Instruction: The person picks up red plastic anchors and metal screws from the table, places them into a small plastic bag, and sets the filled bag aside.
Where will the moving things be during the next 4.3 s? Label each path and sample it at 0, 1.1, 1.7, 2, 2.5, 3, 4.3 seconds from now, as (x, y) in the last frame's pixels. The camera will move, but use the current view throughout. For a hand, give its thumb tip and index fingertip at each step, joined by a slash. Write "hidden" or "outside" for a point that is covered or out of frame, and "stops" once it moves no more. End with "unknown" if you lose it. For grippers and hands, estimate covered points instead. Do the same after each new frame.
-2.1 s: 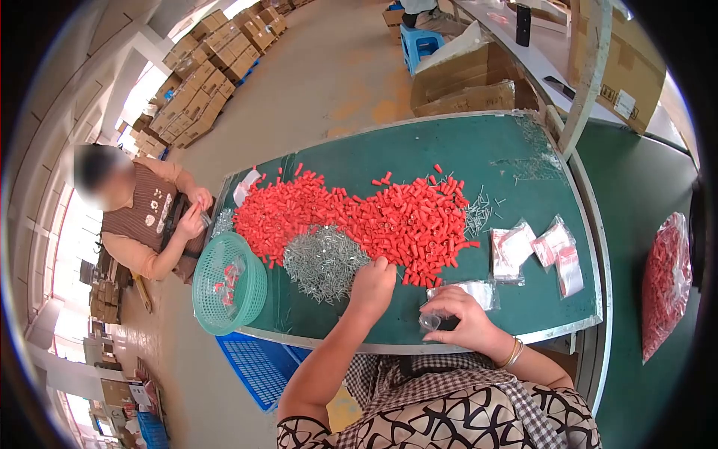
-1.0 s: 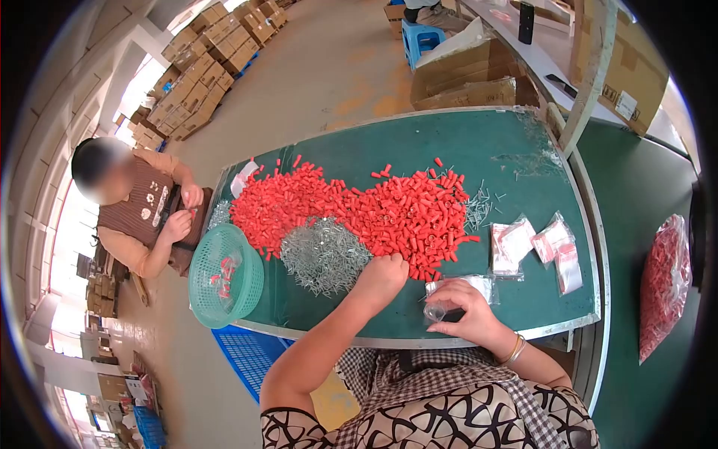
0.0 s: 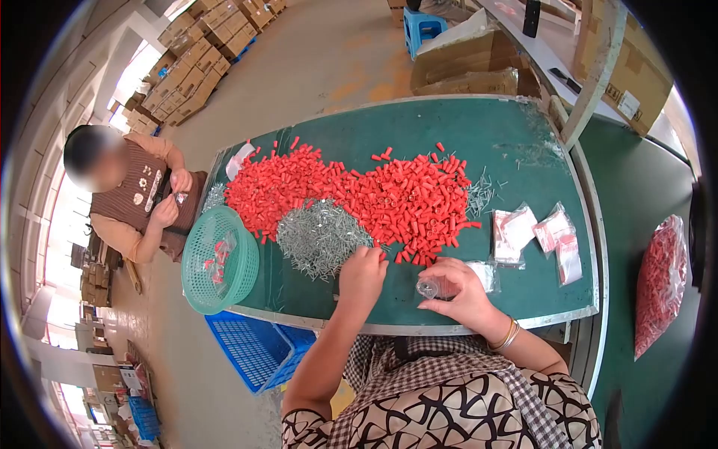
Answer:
small clear zip bag: (431, 287) (435, 284) (435, 282) (432, 281) (414, 293) (413, 293) hidden
red plastic anchor: (381, 256) hidden (413, 273) (426, 279) hidden hidden hidden
left hand: (383, 262)/(379, 254) (379, 249)/(377, 243) (413, 282)/(412, 265) (418, 291)/(413, 275) (403, 295)/(404, 289) (405, 292)/(405, 287) (269, 271)/(274, 263)
right hand: (421, 307)/(424, 277) (424, 302)/(427, 272) (421, 300)/(424, 271) (418, 295)/(422, 267) (419, 292)/(420, 281) (418, 289)/(420, 286) (426, 283)/(423, 282)

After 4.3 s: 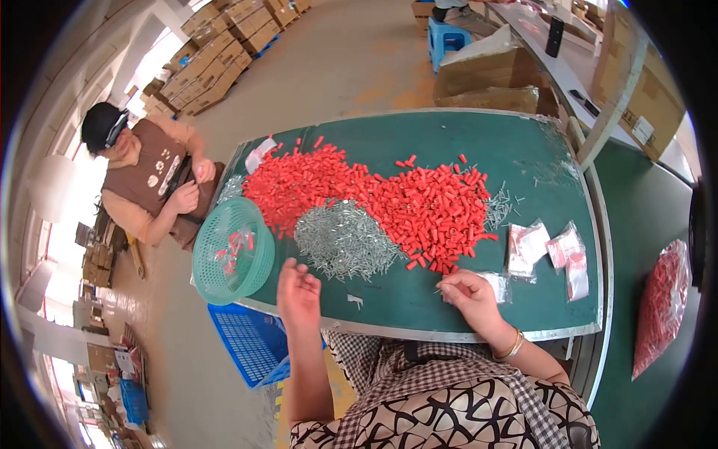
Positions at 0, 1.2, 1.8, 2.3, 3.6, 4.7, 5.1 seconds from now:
clear pack of zip bags: (489, 287) (468, 288) (465, 290) (467, 290) (469, 289) (472, 286) (464, 285)
left hand: (289, 266)/(294, 258) (454, 294)/(445, 273) (459, 291)/(465, 285) (458, 288)/(469, 279) (463, 293)/(464, 284) (470, 290)/(468, 291) (441, 284)/(445, 281)
right hand: (444, 289)/(441, 288) (472, 307)/(482, 272) (468, 308)/(477, 270) (474, 310)/(478, 270) (471, 307)/(485, 263) (474, 309)/(484, 265) (473, 303)/(485, 264)

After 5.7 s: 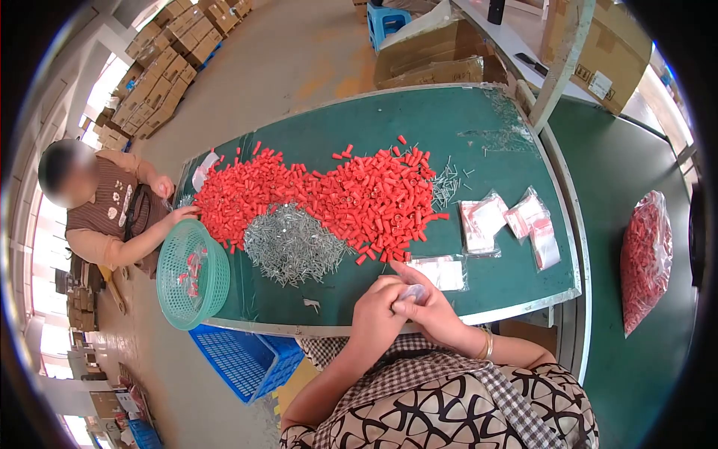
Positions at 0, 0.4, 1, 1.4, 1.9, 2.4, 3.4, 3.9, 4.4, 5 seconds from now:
small clear zip bag: (412, 294) (468, 259) (432, 280) hidden hidden hidden (439, 280) hidden hidden (378, 309)
clear pack of zip bags: (438, 274) (438, 274) (423, 271) (414, 276) (427, 270) (430, 270) (410, 272) stops
bunch of empty zip bags: hidden hidden hidden hidden (393, 271) (397, 270) (353, 264) (405, 271) (466, 248) (383, 276)
left hand: (407, 297)/(404, 286) (382, 286)/(381, 280) (409, 278)/(400, 277) (398, 280)/(394, 275) (381, 272)/(383, 271) (400, 274)/(391, 268) (344, 263)/(345, 257) (401, 288)/(398, 273) (382, 299)/(376, 281) (386, 310)/(379, 300)
right hand: (399, 301)/(395, 266) (458, 259)/(448, 258) (418, 290)/(426, 261) (417, 296)/(422, 261) (421, 291)/(416, 276) (418, 297)/(415, 272) (416, 296)/(421, 255) (391, 270)/(382, 264) (457, 243)/(451, 243) (379, 261)/(370, 250)

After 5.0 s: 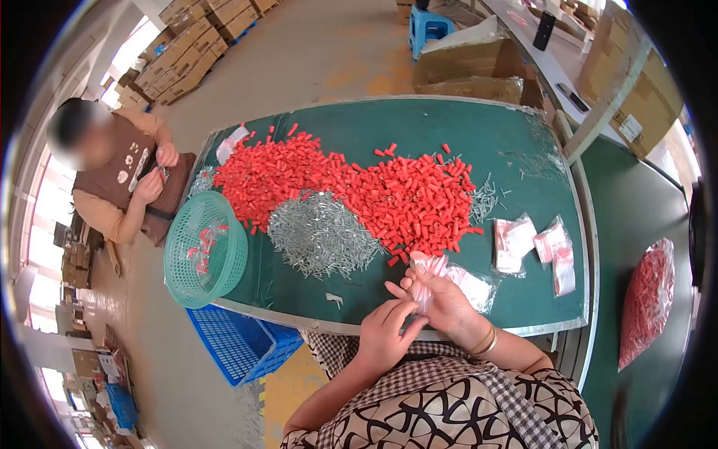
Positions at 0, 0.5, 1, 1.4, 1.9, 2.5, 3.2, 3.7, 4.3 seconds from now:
small clear zip bag: (413, 314) (363, 302) (395, 292) (416, 295) (411, 287) (414, 294) (410, 290) (410, 282) (412, 272)
bunch of empty zip bags: (423, 282) (432, 254) (449, 278) (453, 288) (445, 284) (443, 282) (445, 283) (437, 292) (435, 294)
left hand: (419, 317)/(416, 306) (358, 307)/(357, 304) (379, 296)/(368, 266) (399, 294)/(405, 261) (399, 287)/(397, 274) (405, 292)/(406, 285) (404, 288)/(401, 279) stops
right hand: (422, 267)/(413, 255) (417, 254)/(414, 254) (426, 280)/(419, 280) (425, 295)/(421, 283) (418, 287)/(417, 282) (417, 286)/(420, 286) (419, 293)/(421, 292) stops

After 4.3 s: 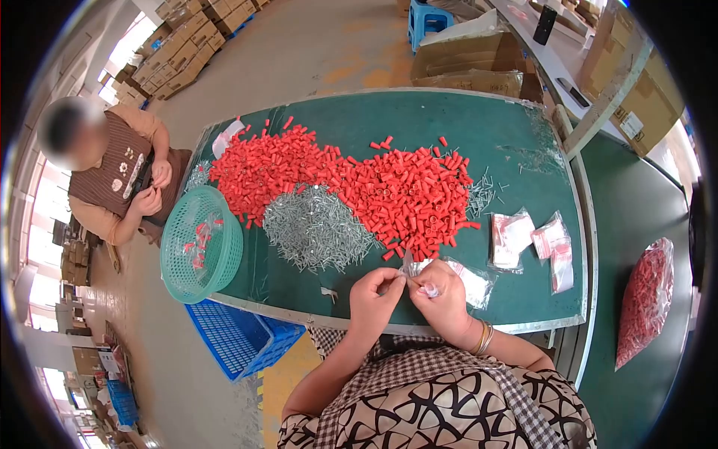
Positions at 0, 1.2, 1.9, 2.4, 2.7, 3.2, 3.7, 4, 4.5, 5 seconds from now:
small clear zip bag: (407, 267) (409, 264) (410, 284) (418, 290) (421, 291) (431, 283) (436, 281) (435, 278) (426, 282) (423, 281)
bunch of empty zip bags: (430, 290) (432, 284) (429, 301) (435, 295) (439, 295) (449, 287) (453, 286) (453, 284) (445, 286) (443, 287)
left hand: (401, 280)/(399, 277) (395, 274)/(395, 275) (401, 281)/(386, 244) (398, 292)/(398, 276) (387, 286)/(390, 278) (396, 267)/(396, 257) (403, 280)/(404, 271) (397, 273)/(395, 267) (339, 244)/(331, 229) (326, 225)/(325, 223)
right hand: (410, 287)/(415, 285) (412, 280)/(419, 279) (408, 306)/(411, 270) (407, 311)/(408, 277) (412, 313)/(411, 281) (421, 304)/(424, 272) (422, 302)/(426, 268) (424, 300)/(428, 266) (417, 302)/(419, 269) (416, 302)/(416, 270)

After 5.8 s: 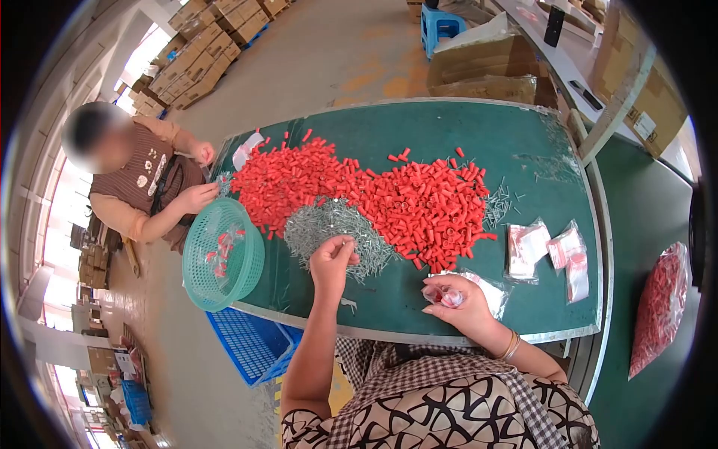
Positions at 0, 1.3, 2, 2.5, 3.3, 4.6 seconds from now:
small clear zip bag: (433, 294) (439, 291) (429, 307) (429, 307) (419, 302) hidden
metal screw: (349, 240) (389, 276) hidden hidden hidden hidden
left hand: (350, 243)/(352, 239) (388, 283)/(389, 275) (415, 308)/(416, 303) (418, 306)/(418, 302) (413, 304)/(412, 300) (346, 294)/(350, 287)
right hand: (426, 312)/(426, 284) (429, 310)/(430, 277) (432, 311)/(431, 298) (434, 307)/(435, 305) (424, 305)/(426, 300) (430, 304)/(415, 285)

